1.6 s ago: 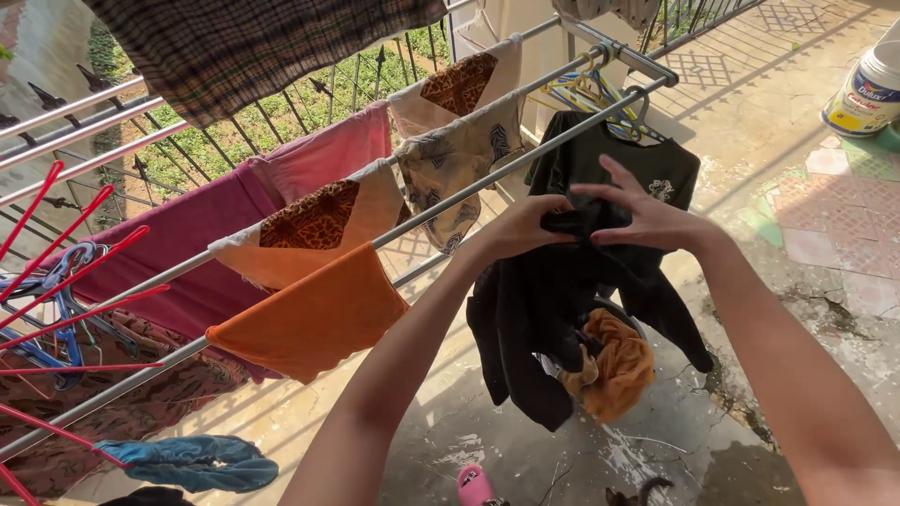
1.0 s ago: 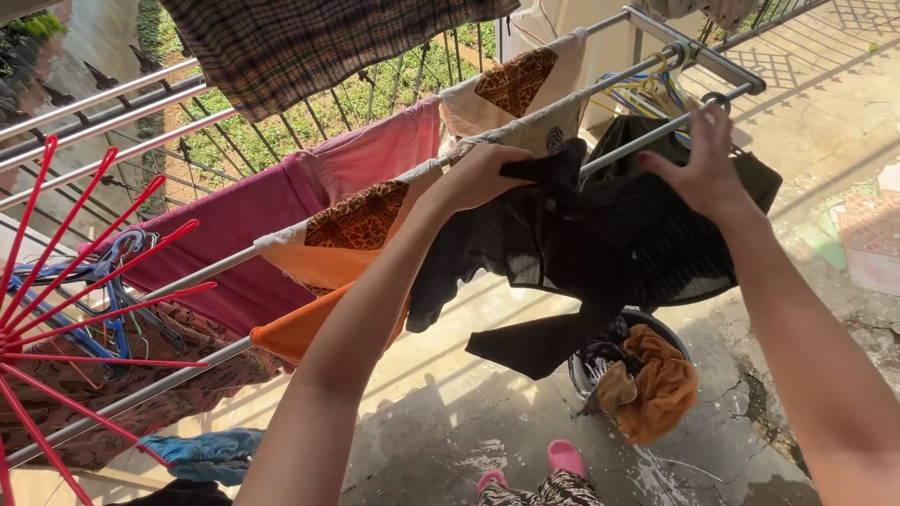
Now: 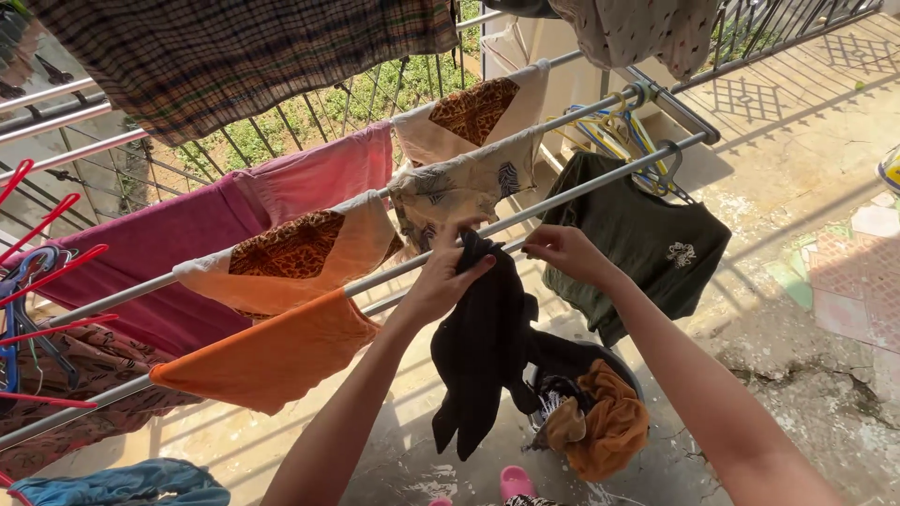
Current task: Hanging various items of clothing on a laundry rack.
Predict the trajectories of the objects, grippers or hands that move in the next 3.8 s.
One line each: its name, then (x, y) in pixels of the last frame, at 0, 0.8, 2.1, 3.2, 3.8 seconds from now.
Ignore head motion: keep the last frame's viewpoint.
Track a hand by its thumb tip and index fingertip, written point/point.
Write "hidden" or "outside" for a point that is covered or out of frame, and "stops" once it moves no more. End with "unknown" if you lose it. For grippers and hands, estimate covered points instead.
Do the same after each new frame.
black pinstriped shirt: (481, 337) (517, 232) (502, 256) (266, 313) (242, 283)
yellow plastic hanger: hidden hidden (647, 119) (312, 121) (256, 156)
left hand: (493, 259)/(486, 260) (507, 208)/(498, 211) (481, 248)/(491, 227) (186, 132)/(201, 126) (101, 176)/(130, 173)
right hand: (526, 249)/(525, 248) (618, 152)/(628, 144) (642, 113)/(637, 111) (333, 282)/(326, 260) (334, 179)/(322, 139)

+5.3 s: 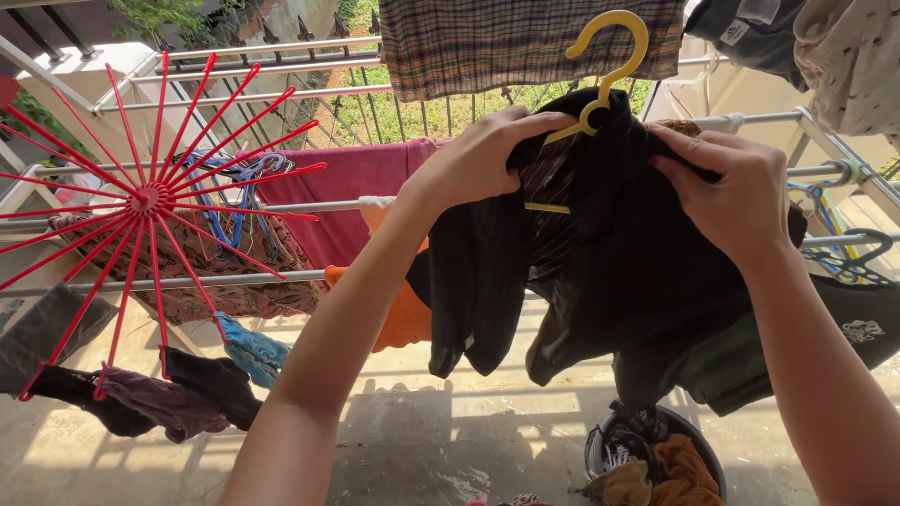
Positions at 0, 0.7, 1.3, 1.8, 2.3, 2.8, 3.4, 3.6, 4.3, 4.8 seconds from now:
black pinstriped shirt: (605, 246) (656, 345) (701, 349) (683, 322) (671, 316) (684, 351) (671, 333) (659, 329) stops
yellow plastic hanger: (591, 141) (683, 289) (680, 295) stops
left hand: (517, 176)/(573, 116) (621, 345)/(588, 300) (645, 323)/(638, 312) (637, 356)/(628, 359) (629, 353)/(629, 350) (637, 376)/(636, 370) (627, 360)/(628, 356) (625, 363)/(626, 360) (627, 358)/(627, 368) (635, 358)/(633, 365)
right hand: (660, 162)/(658, 125) (730, 326)/(736, 301) (744, 318)/(749, 305) (674, 352)/(693, 351) (677, 359)/(690, 352) (667, 401)/(679, 394) (643, 381)/(645, 375) (641, 386)/(640, 380) (640, 378)/(638, 374) (656, 388)/(651, 384)

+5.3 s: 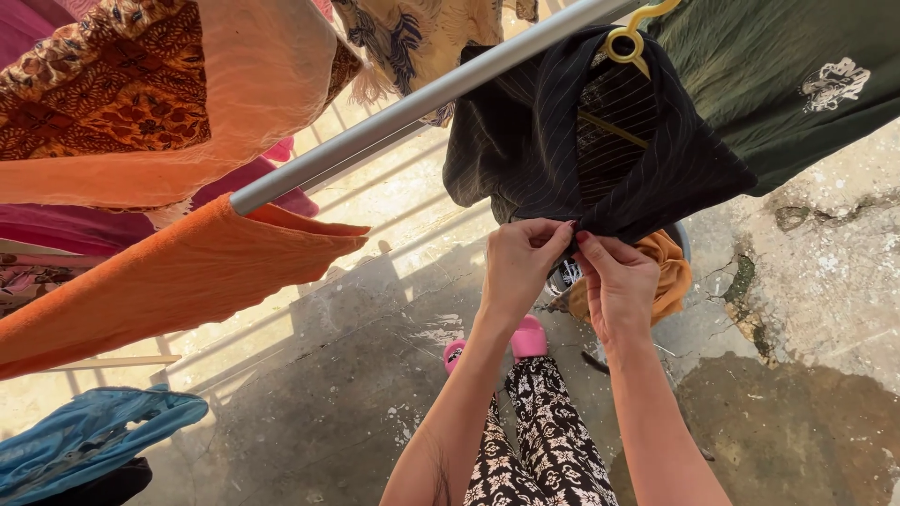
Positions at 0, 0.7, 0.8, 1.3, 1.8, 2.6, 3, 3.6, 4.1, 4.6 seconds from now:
black pinstriped shirt: (591, 145) (604, 140) (604, 139) (600, 142) (603, 135) (615, 133) (668, 89) (653, 63) stops
brown patterned fringed scarf: (592, 294) (592, 294) (592, 294) (592, 294) (592, 294) (592, 294) (592, 294) (616, 280) (601, 286) (623, 315)
left hand: (569, 225)/(569, 226) (585, 217)/(584, 213) (585, 219)/(585, 218) (591, 217)/(592, 226) (585, 203)/(583, 211) (549, 68)/(542, 32) (634, 58)/(642, 12) (638, 241)/(640, 237) (618, 317)/(608, 283) (628, 312)/(638, 302)
right hand: (590, 239)/(587, 231) (602, 234)/(603, 225) (600, 232)/(605, 221) (600, 238)/(606, 228) (602, 221)/(611, 210) (661, 117)/(703, 77) (787, 39)/outside (643, 280)/(655, 278) (631, 296)/(622, 299) (657, 322)/(640, 319)

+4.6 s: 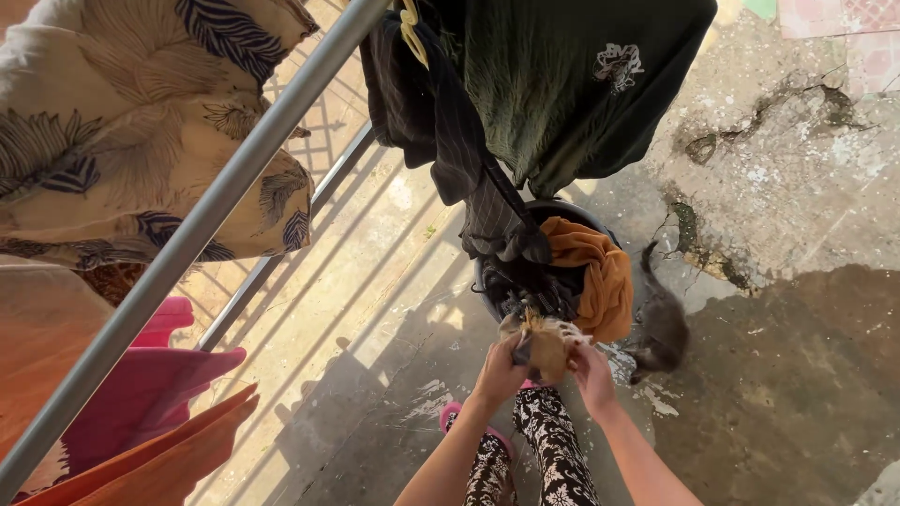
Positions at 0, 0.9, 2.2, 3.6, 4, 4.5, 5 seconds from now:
brown patterned fringed scarf: (543, 347) (500, 415) hidden outside outside outside outside
left hand: (528, 359)/(534, 344) (433, 210)/(424, 182) unknown
right hand: (574, 345)/(558, 346) (581, 323)/(570, 223) unknown

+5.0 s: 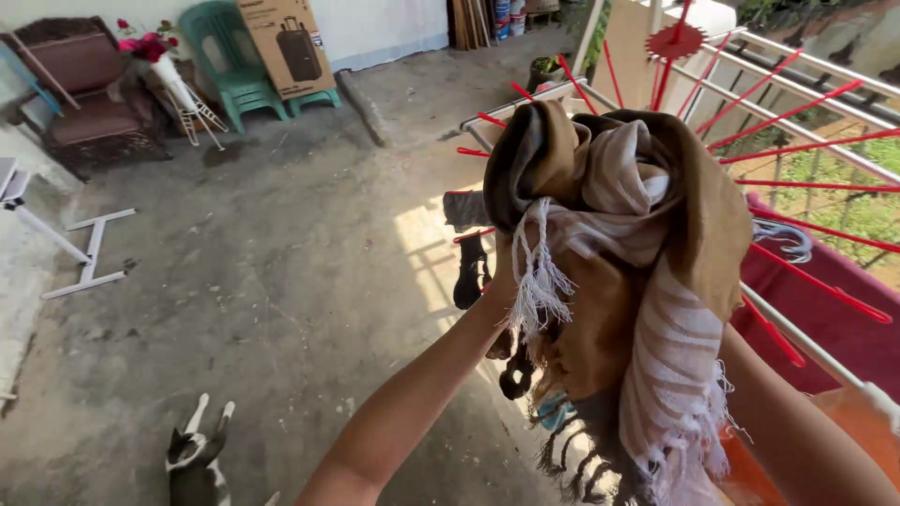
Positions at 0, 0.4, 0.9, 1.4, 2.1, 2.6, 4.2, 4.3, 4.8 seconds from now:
brown patterned fringed scarf: (619, 267) (372, 247) (353, 143) (382, 80) (454, 54) (489, 43) (671, 98) (655, 120) (643, 150)
left hand: (535, 242)/(548, 225) (325, 230)/(332, 223) (326, 127)/(328, 120) (363, 72)/(365, 66) (459, 39)/(473, 33) (499, 49)/(516, 41) (617, 96)/(629, 102) (617, 99)/(628, 105) (598, 167)/(599, 178)
right hand: (657, 160)/(653, 118) (390, 182)/(383, 162) (336, 105)/(338, 88) (375, 61)/(379, 51) (475, 35)/(488, 28) (489, 10)/outside (733, 90)/(750, 88) (731, 122)/(739, 127) (685, 133)/(694, 139)

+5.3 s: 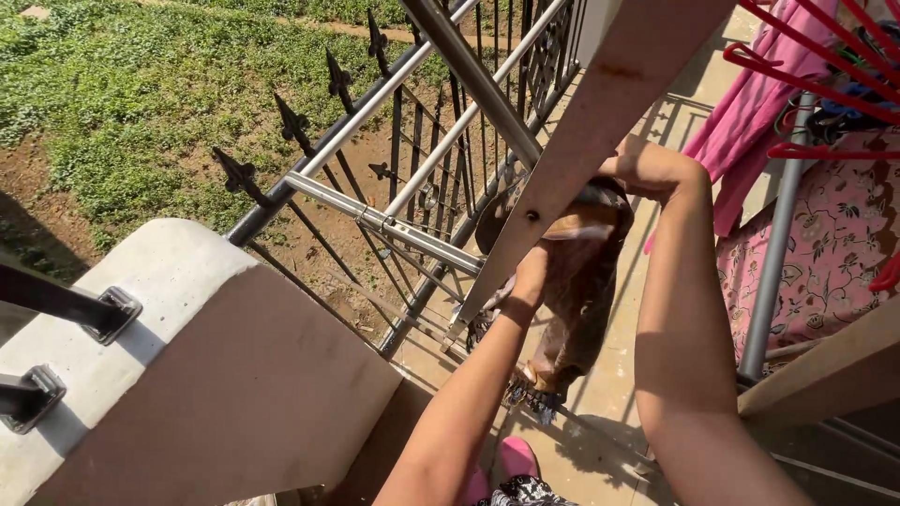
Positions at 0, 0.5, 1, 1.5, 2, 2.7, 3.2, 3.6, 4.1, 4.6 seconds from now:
brown patterned fringed scarf: (574, 274) (561, 240) (573, 277) (551, 254) (563, 250) (546, 270) (503, 200) (534, 183) (546, 162) (561, 192)
left hand: (552, 237)/(544, 234) (577, 230)/(576, 237) (513, 226)/(561, 215) (556, 259)/(559, 250) (554, 243)/(507, 201) (529, 348)/(551, 339) (431, 298)/(442, 310) (489, 293)/(488, 287) (503, 209)/(492, 168) (507, 255)/(512, 254)
right hand: (595, 159)/(610, 170) (600, 122)/(603, 128) (574, 225)/(584, 205) (620, 118)/(615, 117) (584, 29)/(580, 13) (571, 161)/(564, 149) (572, 143)/(566, 132) (590, 102)/(583, 94) (659, 77)/(656, 73) (639, 59)/(635, 54)

